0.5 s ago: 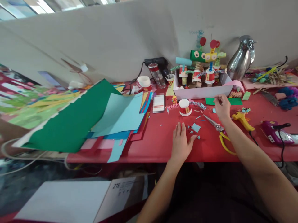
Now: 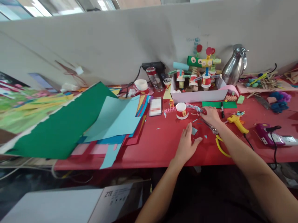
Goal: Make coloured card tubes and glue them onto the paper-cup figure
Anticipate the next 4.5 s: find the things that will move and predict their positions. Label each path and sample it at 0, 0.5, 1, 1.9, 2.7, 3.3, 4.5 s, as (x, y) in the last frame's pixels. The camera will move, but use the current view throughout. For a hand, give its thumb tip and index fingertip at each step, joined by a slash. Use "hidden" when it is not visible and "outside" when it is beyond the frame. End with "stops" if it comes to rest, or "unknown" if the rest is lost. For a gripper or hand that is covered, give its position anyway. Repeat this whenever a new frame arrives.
light-blue square card offcut: (194, 131) (194, 131) (194, 131) (194, 131) (188, 144) hidden hidden
blue and pink folded paper spring: hidden hidden hidden (190, 123) (180, 118) (181, 119) (183, 118)
left hand: (199, 138)/(191, 123) (204, 137)/(198, 123) (196, 133)/(192, 125) (191, 126)/(191, 120) (181, 121)/(179, 116) (183, 123)/(181, 118) (184, 123)/(180, 113)
right hand: (201, 113)/(200, 110) (202, 112)/(200, 110) (205, 112)/(202, 111) (195, 127)/(190, 127) (187, 155)/(183, 145) (201, 180)/(191, 178) (183, 115)/(179, 113)

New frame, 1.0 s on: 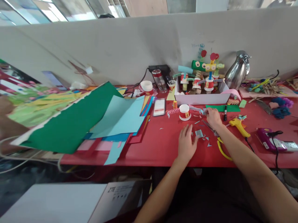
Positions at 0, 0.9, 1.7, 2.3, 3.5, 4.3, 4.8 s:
light-blue square card offcut: (199, 134) (199, 134) (190, 144) hidden hidden hidden hidden
blue and pink folded paper spring: hidden (193, 124) (183, 119) (184, 120) (186, 120) (185, 103) (184, 104)
left hand: (198, 135)/(194, 127) (194, 127)/(194, 121) (184, 122)/(182, 117) (186, 124)/(184, 119) (188, 124)/(184, 114) (186, 128)/(189, 126) (186, 129)/(189, 128)
right hand: (208, 114)/(204, 113) (198, 128)/(193, 128) (189, 156)/(185, 146) (201, 181)/(191, 179) (187, 116)/(183, 114) (183, 103)/(181, 100) (186, 104)/(185, 95)

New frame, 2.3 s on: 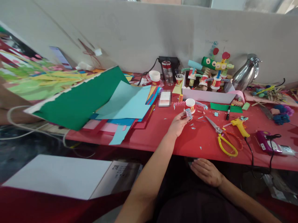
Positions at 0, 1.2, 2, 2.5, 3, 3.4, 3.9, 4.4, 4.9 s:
blue and pink folded paper spring: (189, 114) (191, 113) (192, 98) (191, 98) (191, 99) (191, 99) (191, 99) (191, 98) (190, 115)
left hand: (190, 117)/(189, 112) (192, 117)/(189, 108) (189, 122)/(192, 121) (188, 122)/(192, 122) (198, 131)/(199, 124) (205, 153)/(208, 142) (179, 115)/(181, 107) (191, 103)/(190, 89) (190, 115)/(187, 111)
right hand: (198, 172)/(189, 169) (192, 110)/(188, 107) (190, 97)/(188, 94) (192, 98)/(193, 90) (203, 144)/(197, 143) (209, 146)/(205, 145) (207, 148)/(202, 147) (207, 149)/(201, 148) (236, 129)/(238, 123)

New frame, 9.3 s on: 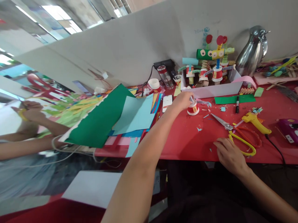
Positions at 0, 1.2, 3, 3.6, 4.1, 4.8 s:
green card strip: (235, 99) hidden (245, 100) (195, 115) (179, 112) (186, 118)
left hand: (190, 104)/(195, 100) (188, 120)/(192, 118) (197, 137)/(200, 138) (186, 124)/(195, 122) (182, 121)/(182, 121) (188, 129)/(189, 124)
right hand: (219, 147)/(212, 144) (211, 149)/(210, 146) (226, 99)/(225, 100) (211, 136)/(199, 134) (185, 126)/(189, 131) (186, 127)/(193, 130)

